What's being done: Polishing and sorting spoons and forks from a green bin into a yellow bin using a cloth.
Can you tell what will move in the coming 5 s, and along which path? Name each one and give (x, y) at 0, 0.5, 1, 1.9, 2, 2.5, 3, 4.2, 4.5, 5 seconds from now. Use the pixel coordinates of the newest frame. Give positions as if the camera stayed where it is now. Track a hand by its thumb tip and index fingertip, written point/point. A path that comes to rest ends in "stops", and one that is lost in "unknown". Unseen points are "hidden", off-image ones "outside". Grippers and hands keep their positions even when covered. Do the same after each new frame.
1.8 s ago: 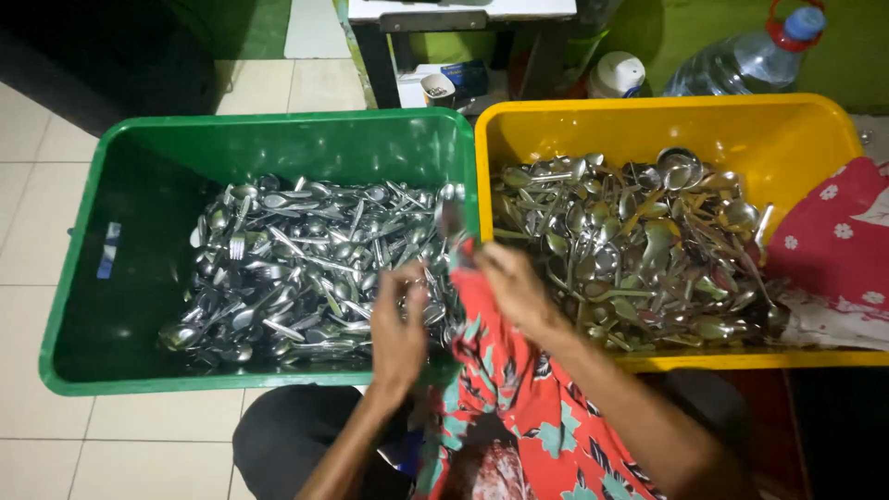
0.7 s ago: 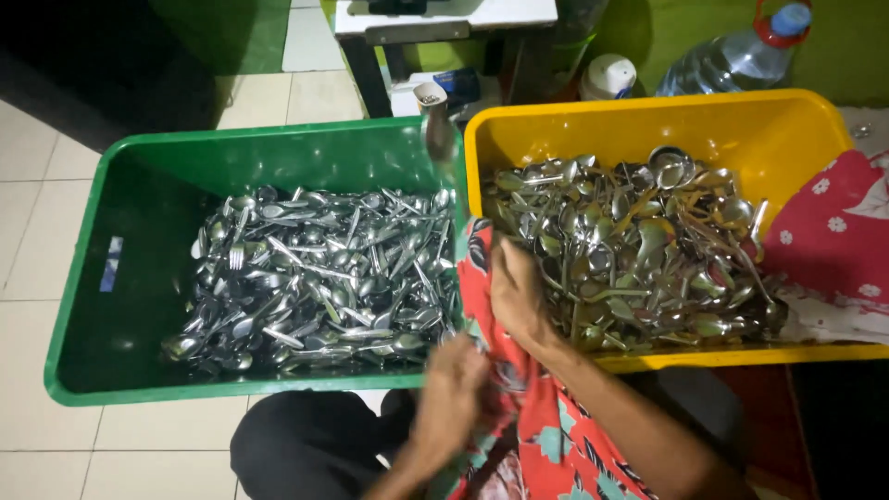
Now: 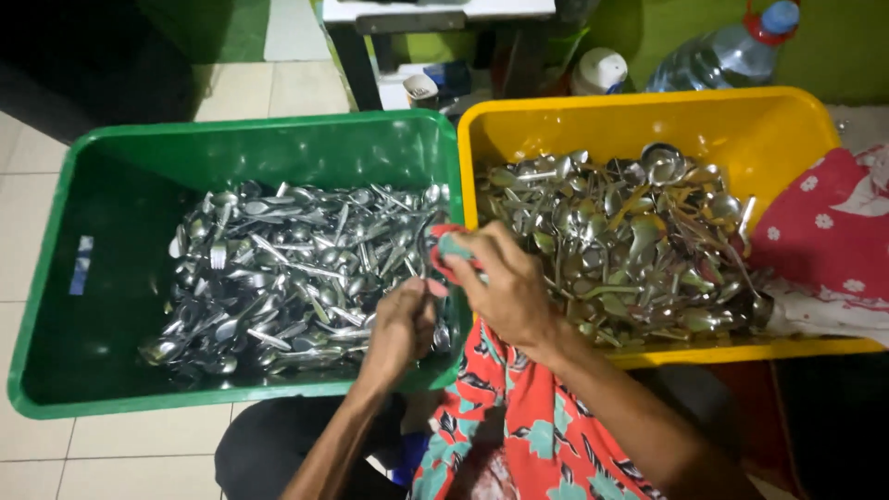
red floral cloth: (521, 403) (525, 406) (522, 390) (512, 411) (512, 416) (537, 432) (534, 418) (514, 397) (514, 387) (500, 400)
steel spoon: (425, 271) (438, 270) (465, 280) (416, 281) (418, 284) (412, 223) hidden hidden hidden hidden
steel spoon: hidden hidden hidden hidden hidden hidden hidden (285, 218) (383, 293) (411, 276)
left hand: (412, 284)/(438, 294) (434, 291)/(448, 296) (457, 299)/(463, 297) (371, 253)/(404, 247) (400, 253)/(423, 252) (328, 179)/(338, 152) (325, 243)/(318, 241) (277, 195)/(270, 203) (358, 225)/(352, 234) (415, 237)/(412, 251)
right hand: (449, 255)/(453, 237) (452, 262)/(449, 252) (468, 245)/(476, 264) (438, 291)/(430, 294) (430, 304)/(421, 310) (402, 355)/(411, 344) (406, 357)/(412, 336) (464, 264)/(454, 268) (483, 236)/(471, 236) (414, 275)/(421, 265)

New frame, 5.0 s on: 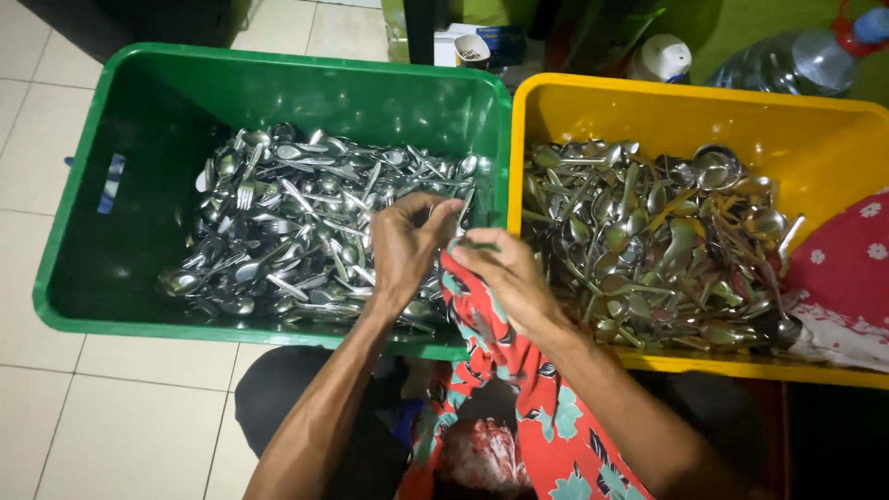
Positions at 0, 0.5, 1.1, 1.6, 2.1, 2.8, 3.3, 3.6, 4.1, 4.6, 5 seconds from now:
red floral cloth: (528, 389) (532, 394) (547, 381) (559, 405) (563, 405) (554, 393) (558, 384) (556, 397) (561, 392) (562, 377) (562, 369)
steel spoon: (451, 247) (443, 245) (493, 197) (405, 209) (482, 241) (481, 257) (482, 246) (481, 259) (499, 264) (503, 261) (479, 246)
left hand: (464, 206)/(458, 221) (427, 175)/(424, 194) (489, 247)/(499, 256) (398, 209)/(430, 214) (470, 255)/(495, 278) (476, 268)/(488, 302) (464, 263)/(486, 280) (473, 270)/(488, 288) (489, 290)/(486, 296) (488, 278)/(491, 284) (477, 265)/(486, 271)
right hand: (455, 247)/(459, 236) (476, 281)/(463, 280) (530, 240)/(513, 235) (518, 312)/(496, 317) (505, 245)/(504, 224) (484, 242)/(487, 236) (543, 205)/(547, 196) (490, 252)/(485, 233) (528, 206)/(514, 201) (548, 209)/(526, 201) (549, 216)/(546, 203)

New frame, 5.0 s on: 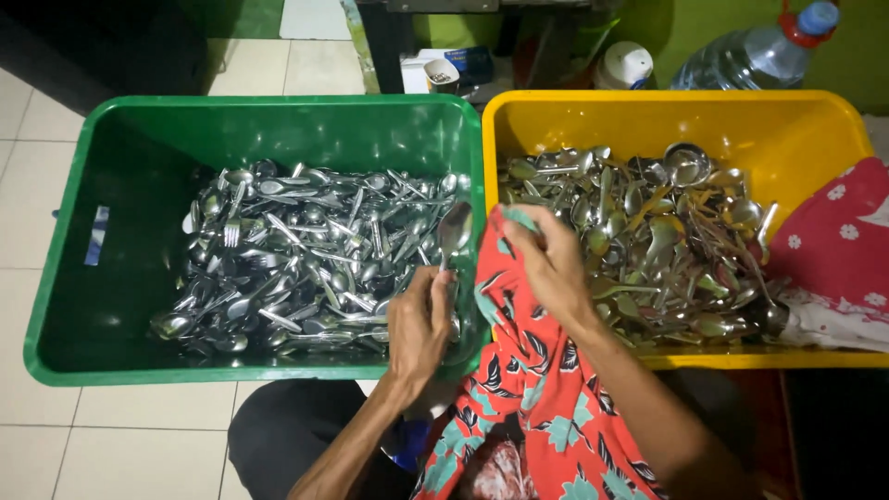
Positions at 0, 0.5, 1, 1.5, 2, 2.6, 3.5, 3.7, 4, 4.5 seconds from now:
red floral cloth: (535, 368) (517, 381) (516, 380) (520, 402) (538, 404) (527, 397) (516, 398) (513, 382) (508, 363) (494, 362)
steel spoon: (446, 258) (445, 256) (463, 251) (401, 277) (373, 231) (433, 260) hidden hidden hidden hidden
left hand: (445, 276)/(456, 281) (444, 275)/(457, 291) (448, 282)/(445, 309) (364, 217)/(401, 234) (370, 233)/(405, 244) (430, 276)/(437, 276) (339, 213)/(337, 207) (293, 219)/(297, 218) (304, 223)/(311, 205) (282, 192)/(280, 181)
right hand: (508, 224)/(505, 212) (502, 236)/(483, 241) (470, 256)/(470, 245) (433, 308)/(424, 302) (460, 299)/(445, 294) (476, 241)/(470, 232) (452, 281)/(446, 259) (451, 284)/(450, 259) (452, 290)/(447, 273) (505, 308)/(496, 306)

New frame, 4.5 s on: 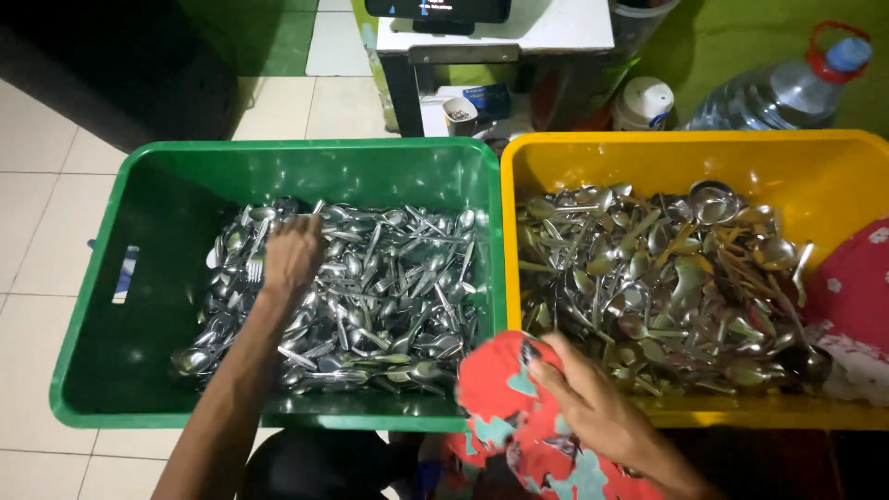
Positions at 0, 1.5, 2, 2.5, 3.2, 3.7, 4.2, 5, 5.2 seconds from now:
red floral cloth: (525, 424) (528, 460) (532, 467) (544, 448) (533, 469) (543, 468) (547, 459) (554, 459) (555, 462)
steel spoon: (314, 215) (440, 307) (447, 316) (498, 252) (406, 279) (471, 308) stops
left hand: (313, 237)/(311, 227) (443, 291)/(439, 320) (434, 269)/(438, 300) (520, 377)/(502, 359) (410, 277)/(444, 281) (458, 324)/(474, 364) (456, 336)/(482, 358) (461, 330)/(474, 341) (465, 332)/(476, 343)
right hand: (537, 366)/(527, 362) (461, 327)/(463, 339) (460, 335)/(471, 365) (520, 295)/(501, 297) (486, 359)/(479, 360) (467, 312)/(464, 302) (488, 282)/(496, 285) (487, 280)/(480, 269) (494, 281)/(485, 274)

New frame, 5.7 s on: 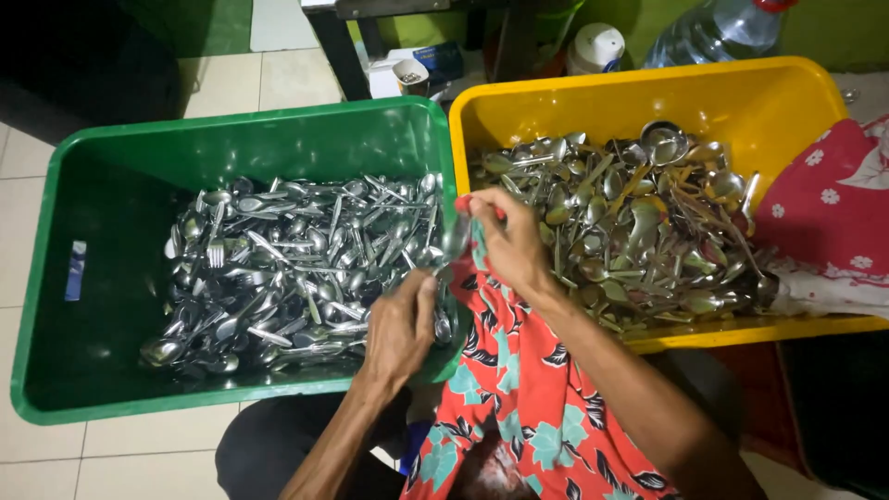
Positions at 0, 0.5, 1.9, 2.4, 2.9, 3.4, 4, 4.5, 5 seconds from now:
red floral cloth: (521, 375) (519, 390) (500, 400) (509, 392) (513, 393) (529, 417) (518, 424) (489, 450) (458, 443)
steel spoon: (446, 261) (430, 255) (378, 248) (424, 254) (444, 278) (580, 186) hidden hidden hidden
left hand: (435, 283)/(436, 297) (423, 274)/(436, 281) (392, 248)/(418, 248) (415, 269)/(434, 314) (442, 305)/(446, 308) (530, 224)/(497, 157) (447, 494)/(449, 476) (431, 479)/(472, 387) (349, 347)/(360, 357)
right hand: (471, 207)/(461, 202) (437, 249)/(439, 245) (417, 289)/(407, 278) (455, 245)/(454, 237) (449, 249)/(453, 245) (455, 346)/(457, 351) (570, 341)/(536, 310) outside/(454, 406) outside/(491, 416)

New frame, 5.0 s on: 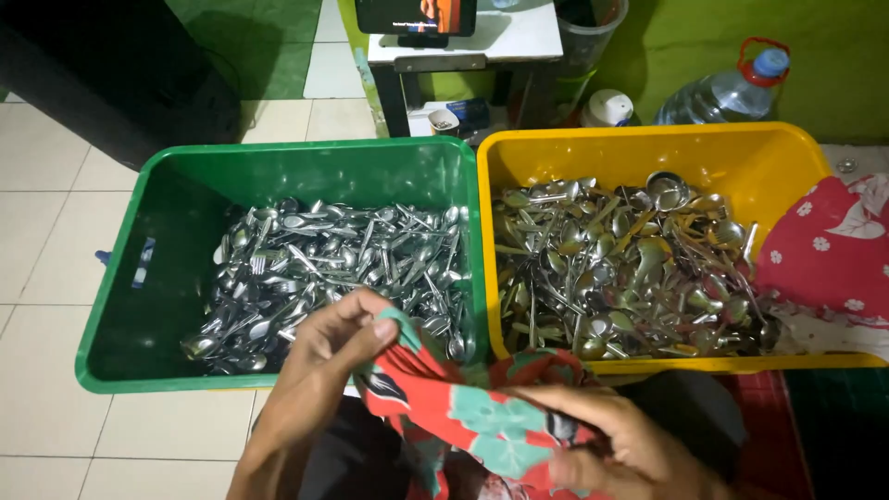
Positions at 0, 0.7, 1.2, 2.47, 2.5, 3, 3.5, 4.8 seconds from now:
red floral cloth: (479, 417) (568, 443) (551, 384) (519, 364) (519, 363) (521, 384) (526, 399) (522, 402)
steel utensil: hidden hidden hidden hidden hidden (391, 241) (419, 281) (442, 280)
left hand: (391, 328)/(399, 339) (541, 436)/(558, 420) (577, 479)/(560, 402) (365, 277)/(358, 276) (366, 279)/(359, 275) (394, 241)/(396, 243) (431, 292)/(436, 301) (439, 291)/(445, 308)
right hand: (553, 476)/(508, 400) (585, 455)/(518, 328) (498, 248)/(511, 199) (464, 263)/(465, 273) (464, 262)/(466, 273) (462, 264)/(464, 272) (448, 281)/(434, 260) (468, 263)/(458, 248)

